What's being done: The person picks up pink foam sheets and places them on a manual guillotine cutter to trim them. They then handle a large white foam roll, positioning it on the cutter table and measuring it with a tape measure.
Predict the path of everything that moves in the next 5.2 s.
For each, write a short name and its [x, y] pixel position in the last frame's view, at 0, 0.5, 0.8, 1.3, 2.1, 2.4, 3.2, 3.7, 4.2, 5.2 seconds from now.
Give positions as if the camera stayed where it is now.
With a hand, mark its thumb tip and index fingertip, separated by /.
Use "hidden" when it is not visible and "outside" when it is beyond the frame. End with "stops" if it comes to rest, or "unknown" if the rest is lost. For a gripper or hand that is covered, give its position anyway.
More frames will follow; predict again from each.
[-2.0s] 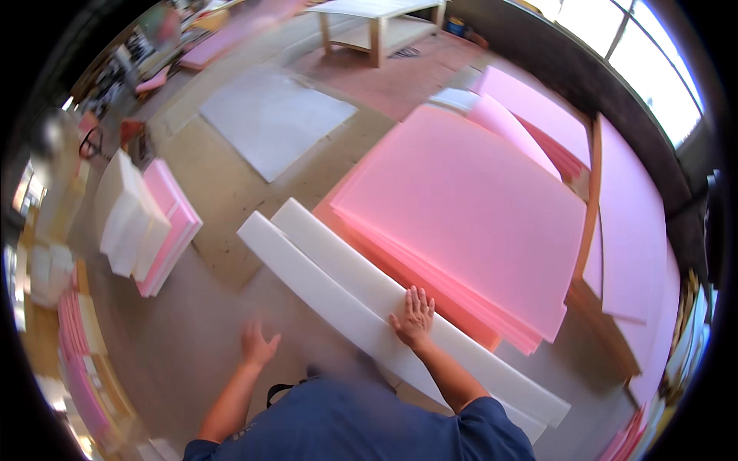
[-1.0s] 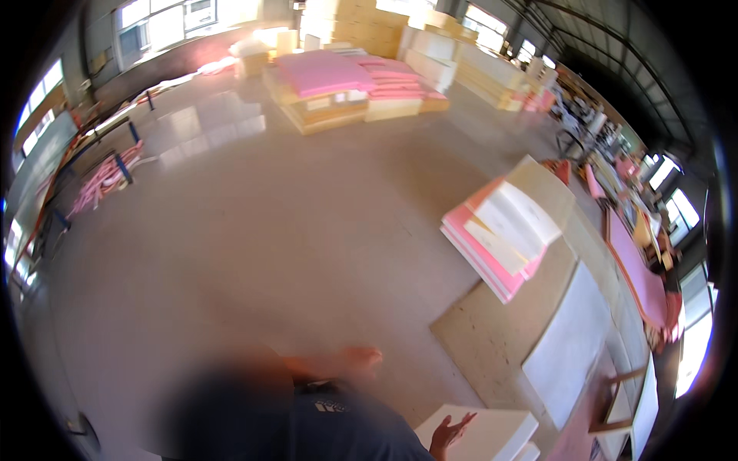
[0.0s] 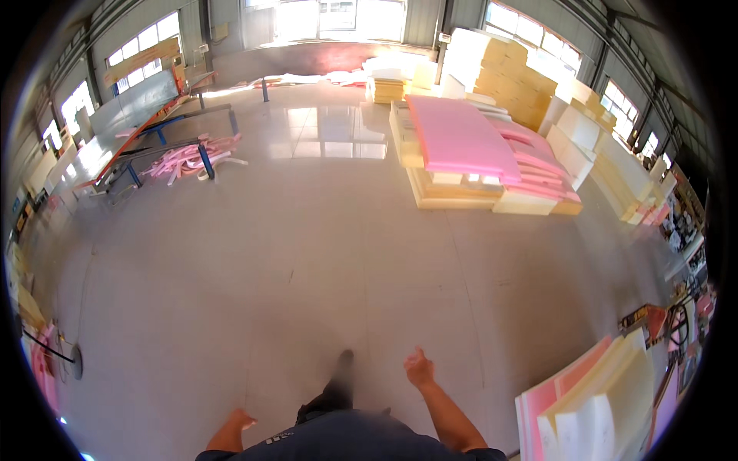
pair of large pink foam sheets: [459, 138] [459, 138] [459, 138] [459, 138] [450, 134] [449, 126] [459, 100] [493, 87] [503, 129] [360, 348]
left hand: [259, 422]/[248, 422] [318, 262]/[314, 254] [303, 236]/[299, 228] [282, 221]/[276, 220] [378, 113]/[383, 108] [401, 105]/[410, 93] [443, 59]/[447, 58] [465, 31]/[467, 32] [497, 40]/[502, 38] [439, 262]/[428, 263]
right hand: [406, 365]/[415, 353] [391, 272]/[396, 266] [389, 215]/[393, 215] [400, 146]/[397, 150] [424, 143]/[421, 142] [427, 126]/[425, 127] [447, 108]/[447, 107] [462, 140]/[468, 139] [406, 116]/[418, 118] [304, 295]/[306, 318]

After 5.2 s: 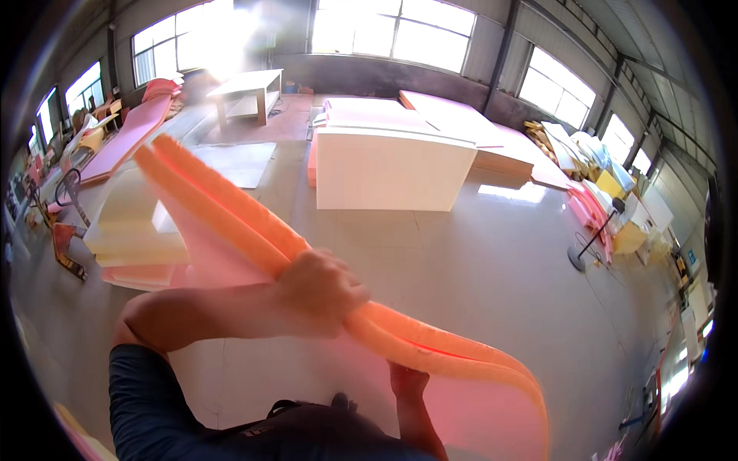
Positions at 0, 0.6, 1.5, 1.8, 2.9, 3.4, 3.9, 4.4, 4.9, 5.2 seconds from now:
pair of large pink foam sheets: [363, 334] [396, 131] [381, 53] [375, 50] [375, 131] [375, 131] hidden hidden hidden hidden
left hand: [335, 302]/[349, 297] [347, 60]/[353, 53] [357, 25]/[357, 18] [353, 28]/[355, 22] [370, 136]/[368, 132] [351, 159]/[346, 158] [382, 175]/[378, 179] [377, 228]/[378, 234] [356, 298]/[351, 317] [373, 408]/[374, 425]
right hand: [424, 360]/[418, 341] [449, 129]/[449, 116] [446, 39]/[441, 37] [432, 34]/[426, 32] [412, 135]/[409, 137] [366, 129]/[363, 132] [364, 165]/[360, 173] [357, 219]/[358, 231] [323, 331]/[322, 343] [313, 415]/[309, 422]

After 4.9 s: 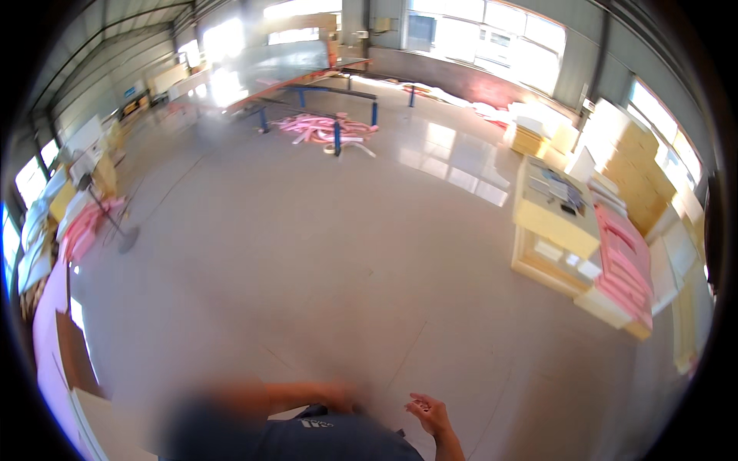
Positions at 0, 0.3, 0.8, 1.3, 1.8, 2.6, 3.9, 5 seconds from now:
red-edged metal cutter fence: [286, 60] [286, 60] [286, 60] [286, 60] [286, 60] [286, 60] [286, 60] [331, 38]
left hand: [357, 420]/[371, 406] [413, 312]/[415, 301] [468, 207]/[467, 200] [388, 238]/[381, 240] [437, 135]/[432, 133] [410, 131]/[407, 134] [374, 86]/[372, 87] [333, 39]/[330, 36]
right hand: [408, 406]/[411, 397] [447, 341]/[451, 338] [492, 311]/[492, 317] [482, 191]/[482, 194] [482, 184]/[483, 186] [469, 129]/[470, 130] [407, 100]/[409, 101] [352, 72]/[354, 73]

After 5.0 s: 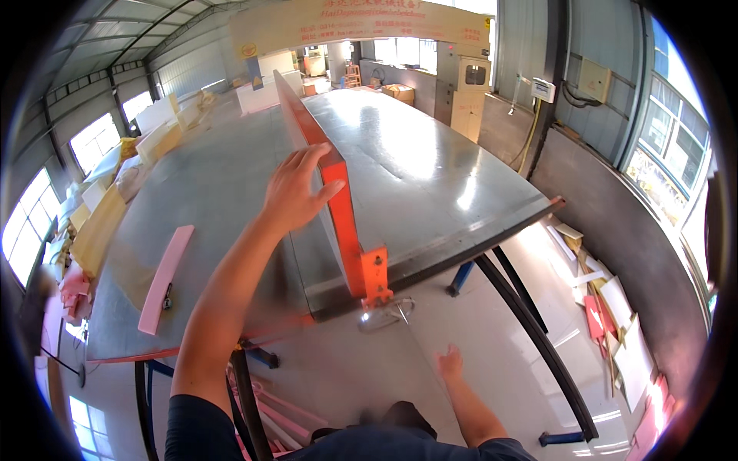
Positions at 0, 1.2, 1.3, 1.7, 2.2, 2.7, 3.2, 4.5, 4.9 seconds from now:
red-edged metal cutter fence: [319, 173] [308, 121] [305, 119] [305, 143] [307, 139] [340, 145] [432, 189] [396, 125] [396, 125]
metal handwheel: [386, 313] [386, 313] [386, 313] [381, 314] [382, 308] [416, 302] [456, 283] hidden hidden
left hand: [337, 184]/[325, 150] [351, 158]/[343, 158] [353, 157]/[343, 158] [355, 157]/[343, 159] [356, 157]/[347, 158] [405, 140]/[393, 142] [457, 125]/[449, 122] [295, 322]/[291, 317] [168, 348]/[170, 359]
right hand: [436, 355]/[448, 348] [387, 279]/[393, 269] [410, 294]/[417, 290] [398, 342]/[397, 345] [404, 335]/[407, 333] [398, 337]/[401, 343] [455, 310]/[470, 299] [453, 303]/[461, 296] [347, 301]/[348, 294]

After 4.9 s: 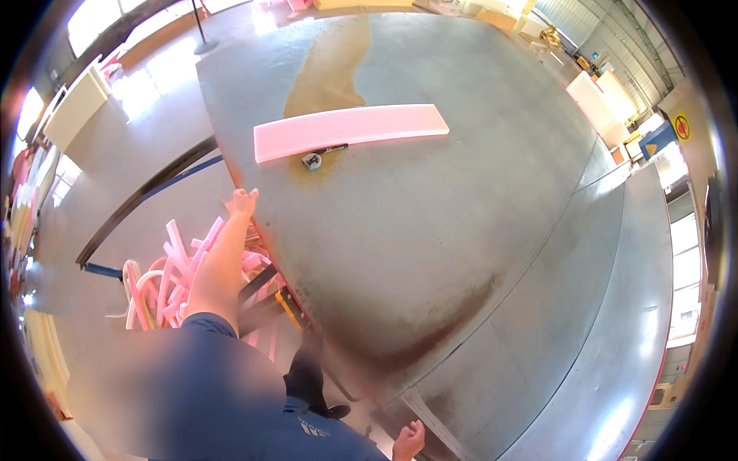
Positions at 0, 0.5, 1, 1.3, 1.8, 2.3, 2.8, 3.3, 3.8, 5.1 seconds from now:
narrow pink foam strip: [351, 126] [347, 126] [438, 115] [533, 314] [462, 374] [466, 389] [459, 403] [445, 391] [439, 386] [462, 412]
red-edged metal cutter fence: [623, 334] [623, 334] [623, 334] [623, 334] [623, 334] [623, 334] [623, 334] [623, 334] outside outside
left hand: [252, 190]/[243, 197] [256, 146]/[247, 153] [446, 127]/[438, 102] [536, 415]/[559, 386] [409, 316]/[397, 301] [414, 305]/[414, 302] [378, 324]/[374, 317] [385, 331]/[379, 320] [386, 323]/[381, 316] [386, 337]/[388, 329]
right hand: [406, 427]/[416, 421] [407, 412]/[410, 414] [426, 315]/[465, 303] [497, 328]/[509, 320] [482, 441]/[477, 437] [467, 433]/[465, 431] [466, 437]/[461, 435] outside outside [465, 440]/[460, 440]

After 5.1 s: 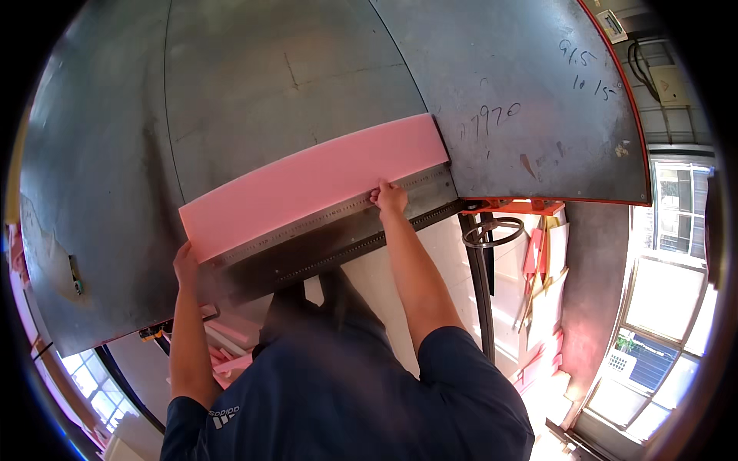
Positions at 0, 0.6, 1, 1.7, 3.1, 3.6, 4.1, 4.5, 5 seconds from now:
narrow pink foam strip: [314, 181] [305, 184] [309, 187] [308, 178] [302, 177] [286, 188] [300, 186] stops
red-edged metal cutter fence: [525, 98] [525, 98] [525, 98] [524, 97] [468, 35] [371, 14] stops
left hand: [191, 249]/[189, 242] [202, 248]/[202, 246] [192, 260]/[192, 256] [183, 248]/[188, 247] [199, 246]/[199, 242] [210, 243]/[211, 238] [186, 233]/[185, 229] [186, 220]/[178, 210] [195, 216]/[185, 206]
right hand: [380, 181]/[375, 188] [392, 177]/[388, 186] [412, 192]/[416, 198] [513, 221]/[506, 234] [466, 230]/[466, 234] [276, 220]/[276, 196] [275, 232]/[277, 207] [262, 227]/[268, 202] [274, 220]/[277, 196]

